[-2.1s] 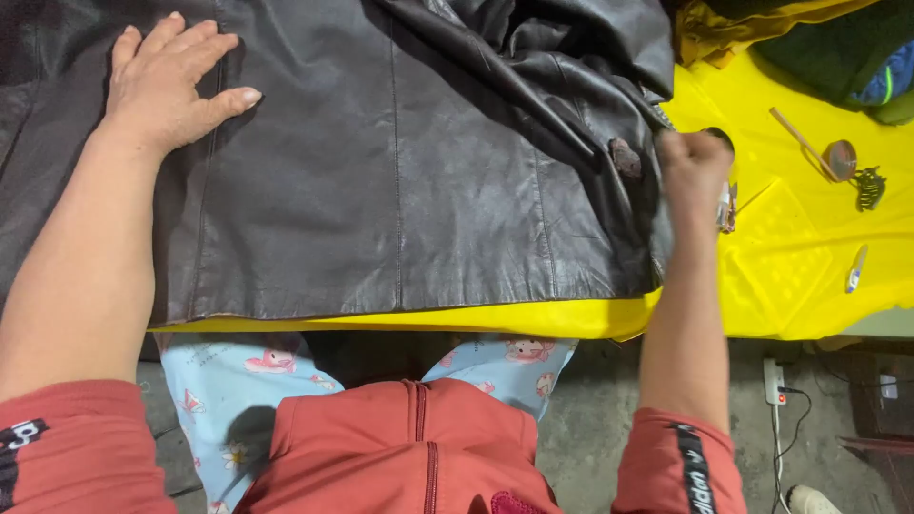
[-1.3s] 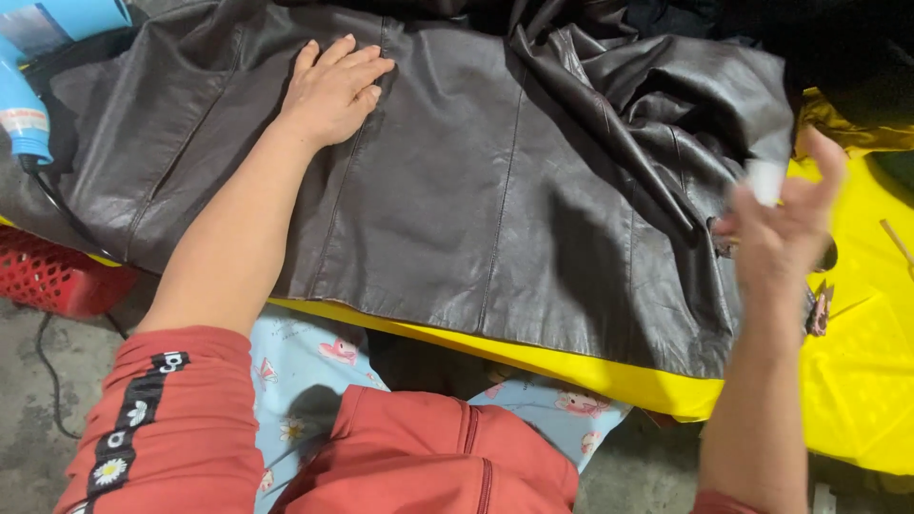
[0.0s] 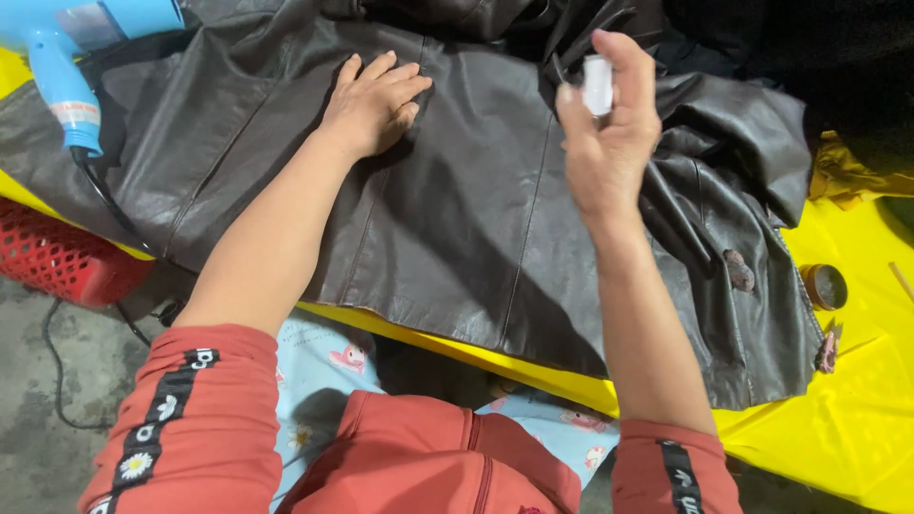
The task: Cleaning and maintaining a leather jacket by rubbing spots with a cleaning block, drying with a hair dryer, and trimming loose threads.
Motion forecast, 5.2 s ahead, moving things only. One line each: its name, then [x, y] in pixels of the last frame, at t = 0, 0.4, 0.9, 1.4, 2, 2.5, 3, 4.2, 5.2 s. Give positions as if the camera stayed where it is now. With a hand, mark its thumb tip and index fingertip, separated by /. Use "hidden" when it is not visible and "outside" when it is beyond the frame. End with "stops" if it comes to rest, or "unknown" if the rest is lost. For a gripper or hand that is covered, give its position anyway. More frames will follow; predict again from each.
small white spray bottle: [597, 87] [531, 79] [476, 139] [516, 182] [550, 218] [532, 248] [576, 192] hidden [573, 238]
left hand: [408, 109]/[422, 81] [412, 115]/[419, 82] [420, 123]/[422, 85] [430, 138]/[425, 83] [449, 189]/[460, 128] [450, 193]/[460, 124] [452, 190]/[461, 123] [451, 164]/[462, 123] [456, 173]/[462, 122]
right hand: [571, 97]/[598, 41] [508, 95]/[514, 40] [456, 156]/[454, 107] [452, 257]/[433, 224] [538, 228]/[545, 196] [543, 263]/[514, 228] [569, 208]/[559, 167] [430, 298]/[389, 275] [552, 252]/[556, 207]

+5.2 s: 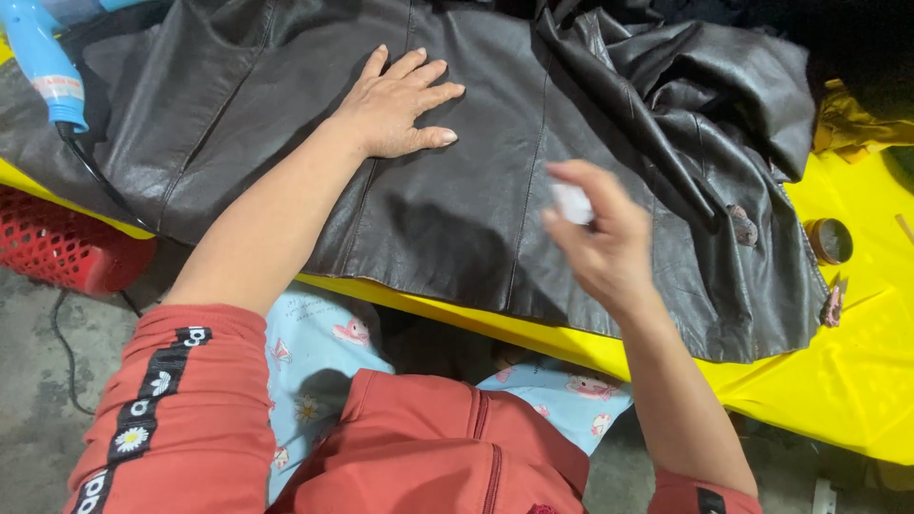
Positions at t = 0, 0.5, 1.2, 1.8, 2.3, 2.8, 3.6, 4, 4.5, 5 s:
small white spray bottle: [573, 203] [569, 156] [554, 157] [510, 88] [477, 107] [440, 158] [820, 240] [817, 277] [825, 285] [825, 285]
pink-handled thread snips: [833, 303] [833, 303] [833, 303] [833, 303] [833, 303] [833, 303] [833, 303] [833, 303] [848, 294] [844, 303]
left hand: [450, 141]/[455, 85] [494, 303]/[526, 266] [358, 207]/[345, 161] [363, 211]/[354, 162] [359, 208]/[351, 168] [369, 210]/[361, 165] [366, 212]/[362, 159] [365, 211]/[359, 153] [360, 211]/[351, 156] [357, 204]/[342, 158]
right hand: [551, 219]/[554, 171] [555, 160]/[567, 136] [536, 171]/[547, 134] [492, 114]/[490, 63] [458, 124]/[454, 76] [414, 182]/[438, 123] [797, 240]/[820, 227] [796, 283]/[814, 266] [867, 288]/[857, 304] [833, 311]/[849, 321]

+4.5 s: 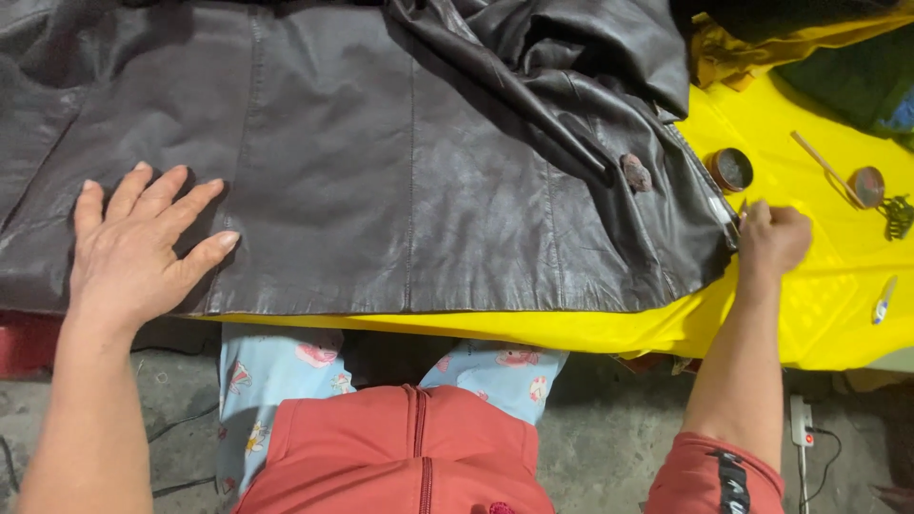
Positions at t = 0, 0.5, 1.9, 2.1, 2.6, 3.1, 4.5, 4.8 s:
pink-handled thread snips: [743, 216] [745, 223] [683, 124] [439, 219] [283, 317] [304, 191] [294, 203] [293, 201]
dark brown leather jacket: [336, 157] [336, 157] [336, 157] [336, 157] [334, 164] [333, 135] [339, 145] [336, 144]
left hand: [231, 244]/[208, 187] [225, 237]/[197, 191] [154, 266]/[131, 249] [222, 350]/[201, 341] [151, 284]/[164, 308] [154, 215]/[188, 221] [263, 249]/[278, 257] [255, 251]/[273, 262]
right hand: [763, 205]/[757, 222] [741, 231]/[757, 238] [705, 117]/[703, 124] [454, 231]/[448, 209] [309, 309]/[288, 278] [328, 217]/[335, 213] [316, 231]/[313, 216] [314, 229]/[313, 214]

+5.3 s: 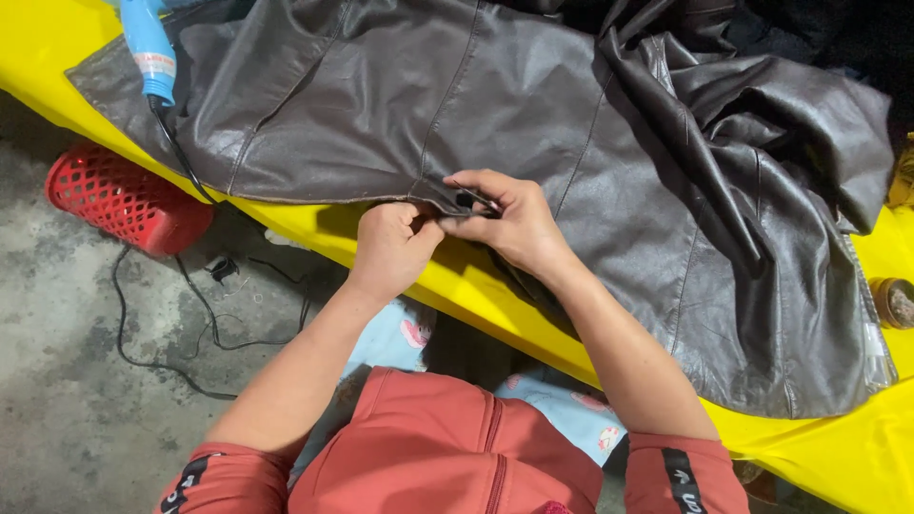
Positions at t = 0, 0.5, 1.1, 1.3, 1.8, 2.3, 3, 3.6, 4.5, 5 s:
pink-handled thread snips: [480, 201] [493, 183] [491, 174] [488, 178] [486, 189] [445, 243] [455, 247] [428, 211] [444, 189] [463, 161]
left hand: [436, 222]/[445, 224] [420, 194]/[428, 216] [422, 196]/[434, 213] [423, 202]/[430, 219] [404, 181]/[393, 216] [399, 210]/[401, 220] [389, 208]/[397, 221] [409, 232]/[415, 212] [405, 239]/[413, 229] [405, 242]/[411, 241]
right hand: [442, 230]/[448, 184] [459, 203]/[455, 193] [464, 192]/[459, 183] [461, 193]/[455, 185] [455, 212]/[447, 198] [431, 240]/[417, 205] [449, 267]/[425, 234] [429, 231]/[421, 194] [414, 196]/[416, 184] [435, 169]/[432, 164]

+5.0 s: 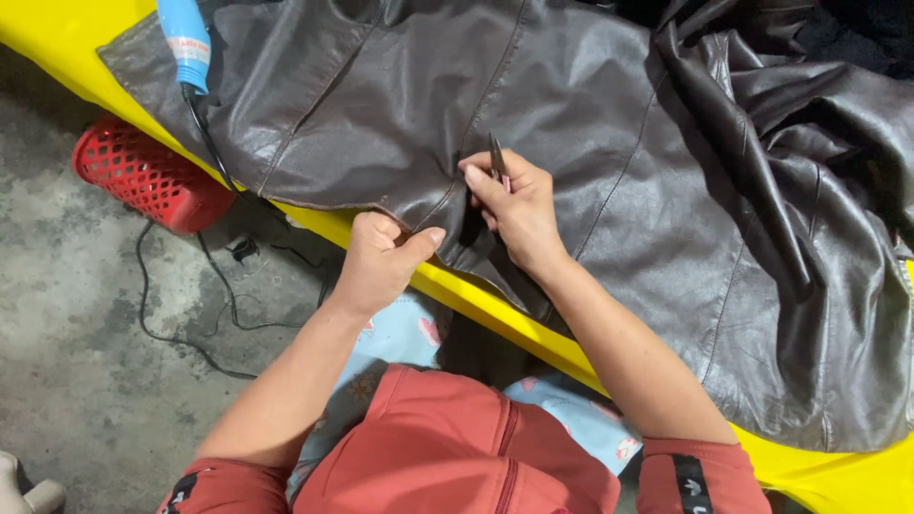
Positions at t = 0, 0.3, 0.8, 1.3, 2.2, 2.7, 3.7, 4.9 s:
pink-handled thread snips: [498, 163] [468, 203] [462, 212] [478, 202] [467, 198] [488, 176] [470, 202] [507, 201]
left hand: [432, 242]/[439, 241] [403, 215]/[425, 244] [398, 216]/[428, 241] [418, 213]/[429, 223] [421, 225]/[432, 218] [411, 222]/[429, 230] [427, 228]/[434, 238] [419, 239]/[436, 241]
right hand: [469, 170]/[465, 164] [419, 234]/[444, 171] [431, 229]/[446, 178] [451, 223]/[454, 163] [462, 212]/[455, 185] [469, 185]/[455, 186] [477, 214]/[468, 181] [482, 206]/[476, 203]

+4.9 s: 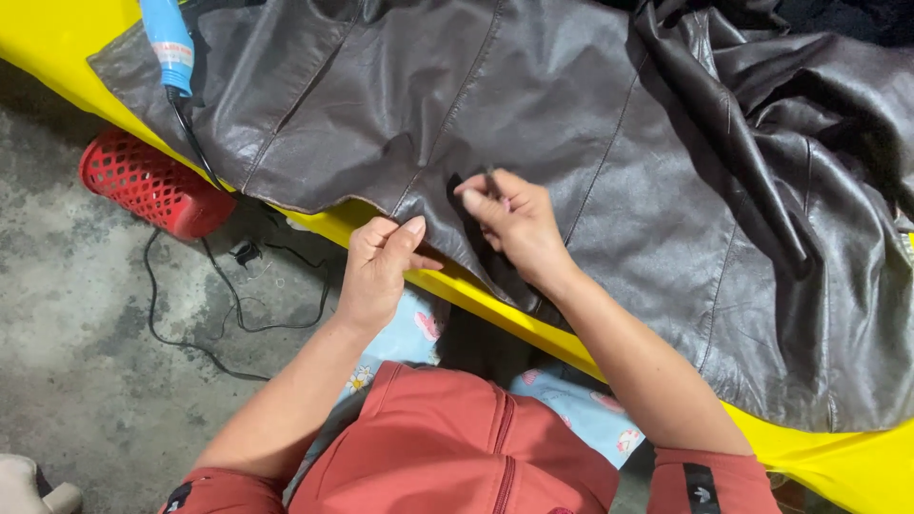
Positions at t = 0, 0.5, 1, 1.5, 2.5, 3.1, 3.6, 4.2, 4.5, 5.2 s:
pink-handled thread snips: [496, 188] [522, 191] [482, 253] [487, 254] [506, 215] [503, 256] [496, 262] [521, 250] [540, 226] [545, 206]
dark brown leather jacket: [531, 140] [520, 142] [526, 146] [522, 150] [519, 146] [517, 151] [513, 150] [518, 150] [519, 145] [511, 137]
left hand: [411, 232]/[429, 233] [409, 215]/[404, 243] [450, 248]/[457, 257] [443, 257]/[447, 269] [434, 245]/[433, 268] [465, 259]/[472, 259] [455, 269]/[464, 263] [474, 264]/[477, 268] [462, 259]/[465, 266] [478, 264]/[484, 273]
right hand: [470, 194]/[465, 192] [499, 214]/[503, 168] [492, 265]/[485, 233] [497, 263]/[486, 243] [505, 226]/[507, 201] [511, 274]/[500, 245] [506, 276]/[497, 251] [492, 275]/[499, 223] [511, 233]/[514, 208] [536, 218]/[530, 179]

